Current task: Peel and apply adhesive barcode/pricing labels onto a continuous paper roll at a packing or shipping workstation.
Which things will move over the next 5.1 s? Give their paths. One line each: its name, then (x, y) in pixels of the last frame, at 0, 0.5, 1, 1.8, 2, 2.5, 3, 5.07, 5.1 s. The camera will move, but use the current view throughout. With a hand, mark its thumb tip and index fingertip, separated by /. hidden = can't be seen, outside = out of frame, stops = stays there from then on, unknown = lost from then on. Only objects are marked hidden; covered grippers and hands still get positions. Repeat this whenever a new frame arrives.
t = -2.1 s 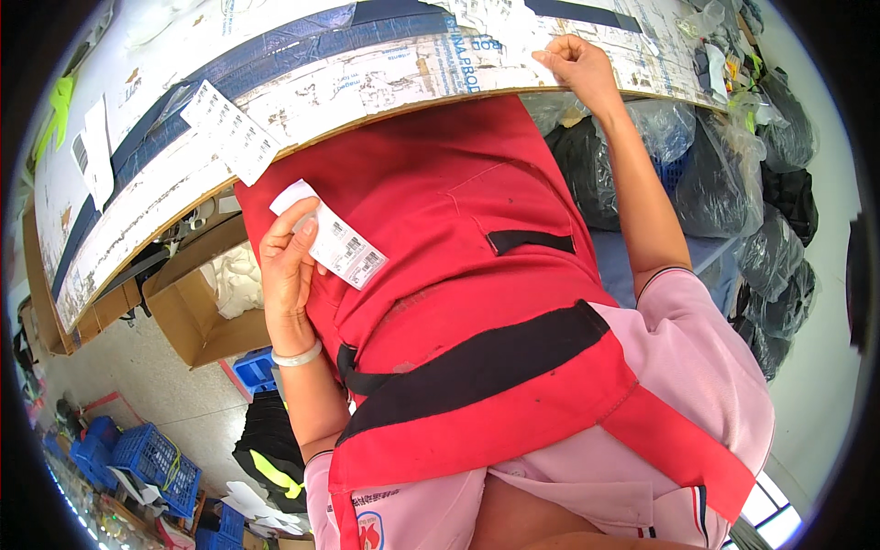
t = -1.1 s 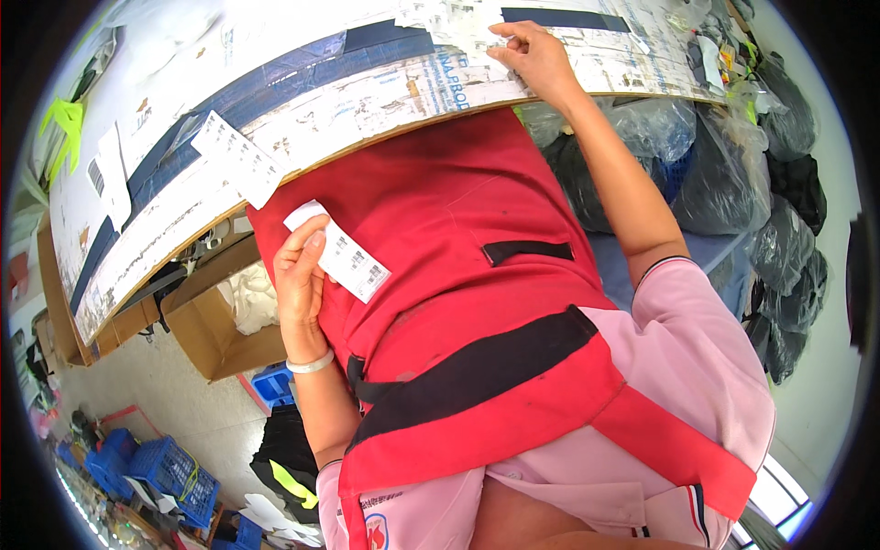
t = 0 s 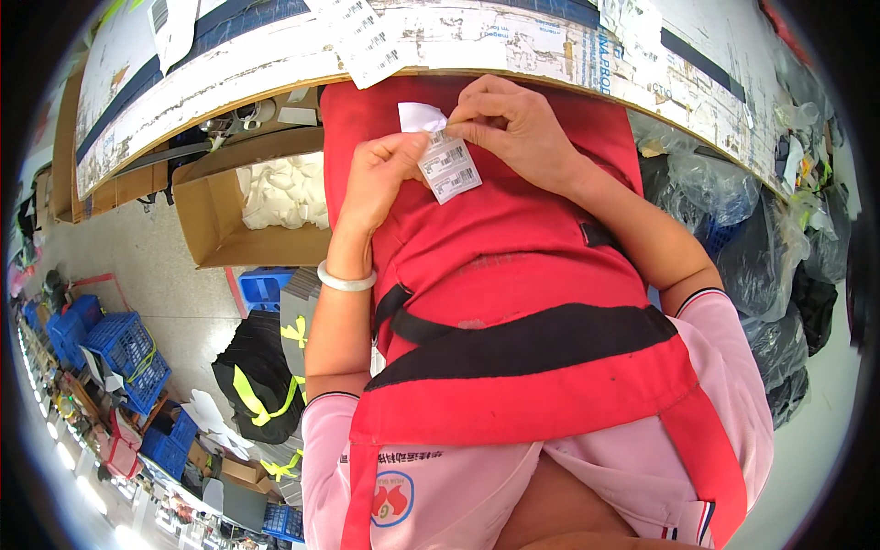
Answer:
small barcode sticker: (439, 143) (459, 50) (455, 54) (453, 53) (475, 54) (639, 67) hidden hidden hidden
small barcode sticker: hidden hidden hidden hidden hidden hidden (431, 141) (454, 51) (457, 50)
left hand: (416, 135)/(437, 142) (406, 122)/(435, 136) (411, 124)/(436, 136) (407, 124)/(434, 135) (408, 121)/(436, 129) (426, 153)/(427, 127) (431, 148)/(437, 134) (417, 128)/(441, 139) (417, 128)/(441, 138)
right hand: (459, 124)/(457, 117) (487, 40)/(488, 50) (482, 43)/(485, 53) (478, 43)/(481, 54) (502, 45)/(500, 58) (640, 65)/(651, 71) (458, 151)/(458, 155) (487, 42)/(485, 53) (491, 42)/(489, 53)

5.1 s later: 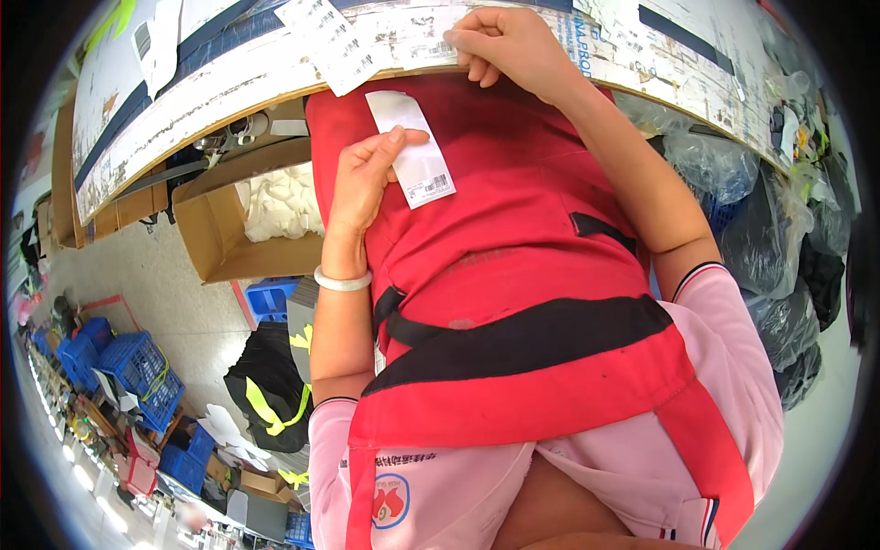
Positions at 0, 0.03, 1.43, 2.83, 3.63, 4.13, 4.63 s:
white barcode label strip: (414, 148) (415, 149) (407, 131) (409, 146) (397, 143) hidden hidden
small barcode sticker: hidden hidden (422, 144) (424, 52) (609, 43) (619, 14) hidden
left hand: (399, 130)/(424, 139) (399, 130)/(425, 137) (414, 145)/(425, 146) (394, 130)/(421, 142) (383, 138)/(402, 138) (285, 213)/(281, 210) (307, 73)/(283, 67)
right hand: (459, 38)/(460, 48) (463, 37)/(463, 48) (439, 125)/(438, 121) (451, 39)/(453, 47) (620, 45)/(637, 53) (618, 23)/(619, 12) (438, 95)/(435, 87)

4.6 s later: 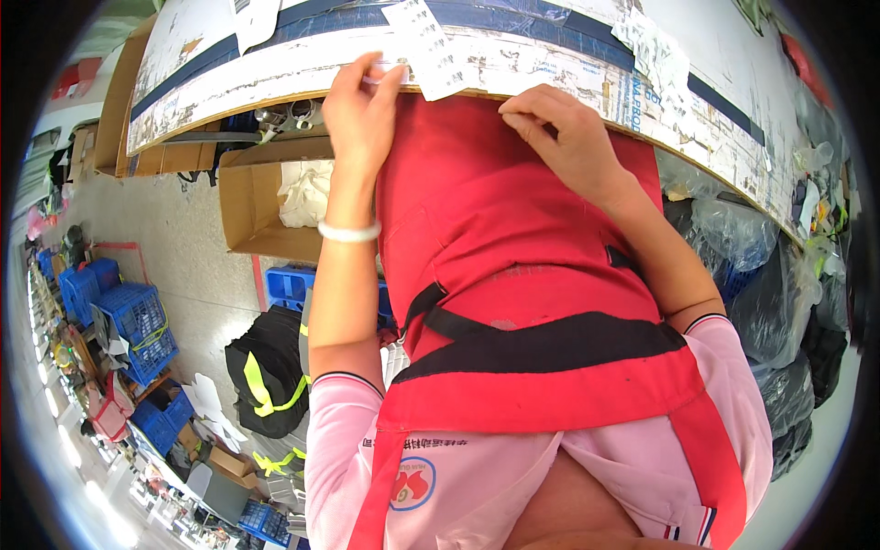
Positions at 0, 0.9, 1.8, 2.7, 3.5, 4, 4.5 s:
white barcode label strip: (429, 48) (475, 110) (479, 191) (484, 174) (477, 180) stops
small barcode sticker: hidden hidden (491, 140) (488, 122) (510, 83) stops
left hand: (402, 72)/(379, 61) (442, 129)/(416, 96) (503, 149)/(506, 143) (501, 135)/(501, 135) (466, 136)/(477, 137) stops
right hand: (516, 121)/(514, 113) (491, 145)/(481, 142) (534, 144)/(523, 147) (517, 118)/(510, 124) (531, 75)/(533, 84) stops

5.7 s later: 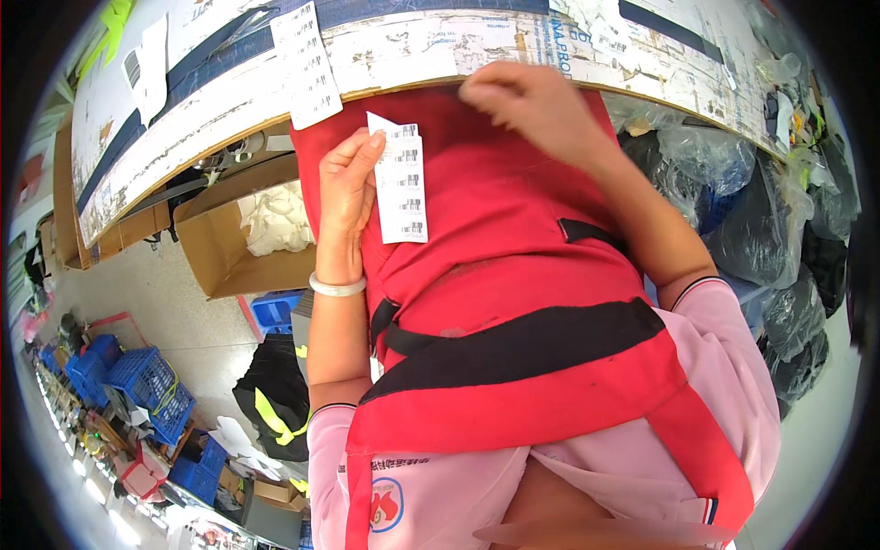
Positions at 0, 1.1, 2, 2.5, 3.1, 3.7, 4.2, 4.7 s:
white barcode label strip: (401, 180) (390, 192) (389, 191) (390, 191) (389, 190) (382, 193) (396, 188) (409, 202)
small barcode sticker: hidden (410, 66) (403, 68) (402, 68) (402, 70) (602, 37) hidden hidden
left hand: (378, 141)/(389, 134) (367, 124)/(391, 134) (364, 123)/(391, 132) (366, 123)/(393, 133) (367, 122)/(393, 133) (359, 125)/(385, 136) (350, 125)/(376, 127) (396, 171)/(399, 153)
right hand: (474, 94)/(474, 89) (432, 46)/(432, 54) (423, 51)/(436, 60) (426, 51)/(435, 60) (424, 51)/(433, 61) (608, 35)/(617, 44) (417, 180)/(420, 185) (420, 171)/(420, 177)

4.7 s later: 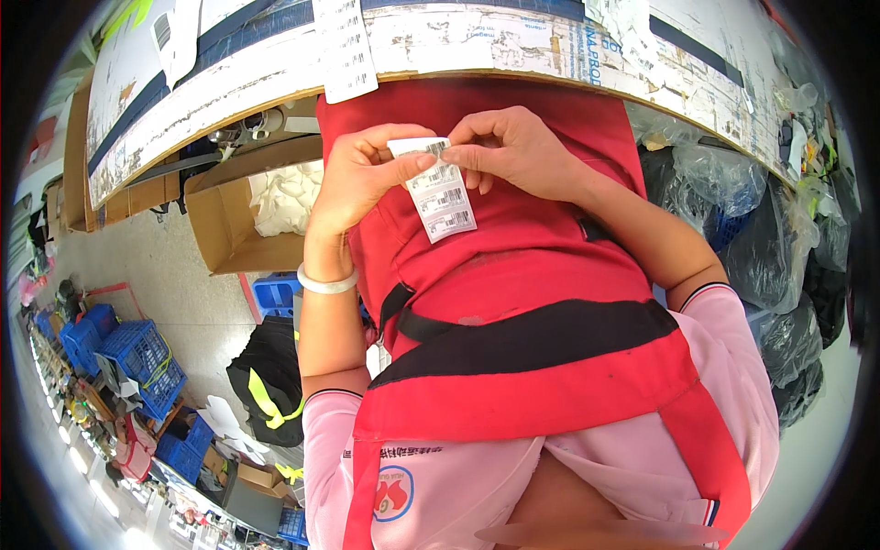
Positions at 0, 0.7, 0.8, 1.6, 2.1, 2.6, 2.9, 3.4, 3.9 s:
white barcode label strip: (436, 186) (455, 167) (457, 168) (455, 169) (456, 168) (439, 160) (436, 162) (435, 150) (437, 164)
small barcode sticker: (422, 150) (456, 57) (457, 55) (444, 57) (446, 57) (637, 66) hidden hidden hidden
small barcode sticker: hidden hidden hidden hidden hidden hidden hidden (431, 136) (450, 65)
left hand: (427, 154)/(430, 137) (397, 109)/(433, 133) (401, 108)/(435, 133) (405, 112)/(433, 130) (399, 107)/(433, 127) (420, 136)/(428, 120) (417, 138)/(427, 125) (437, 145)/(439, 127) (401, 117)/(437, 134)
right hand: (451, 156)/(449, 163) (482, 44)/(482, 53) (484, 40)/(489, 53) (470, 43)/(473, 53) (473, 44)/(477, 54) (647, 61)/(650, 63) (561, 82)/(562, 79) (462, 135)/(461, 141) (475, 51)/(475, 58)

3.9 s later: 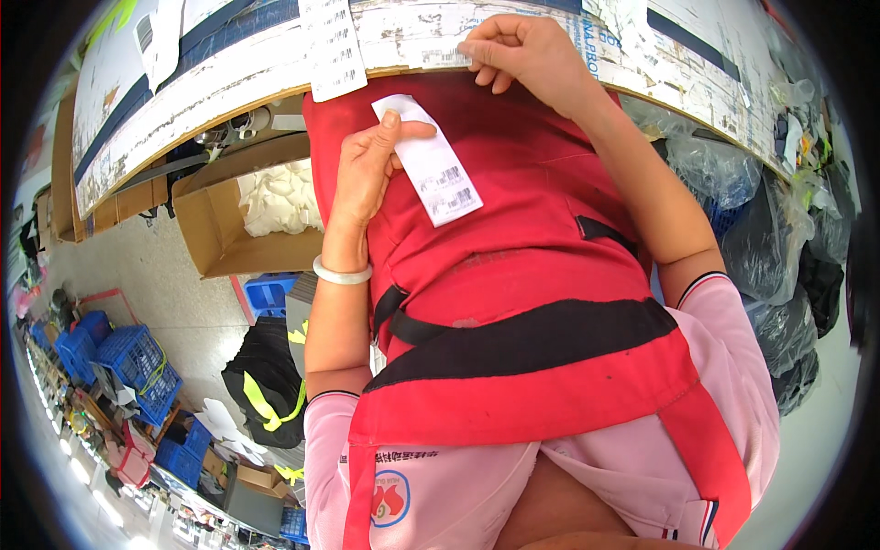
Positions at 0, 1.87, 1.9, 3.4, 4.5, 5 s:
white barcode label strip: (429, 161) (423, 150) (420, 151) stops
small barcode sticker: (441, 58) (631, 50) (638, 46) hidden hidden hidden
left hand: (391, 113)/(429, 130) (427, 148)/(432, 127) (427, 150)/(431, 128) (401, 115)/(434, 134) (407, 118)/(434, 132) (408, 117)/(435, 132)
right hand: (468, 44)/(467, 51) (639, 52)/(654, 54) (640, 51)/(657, 51) (463, 34)/(466, 42) stops

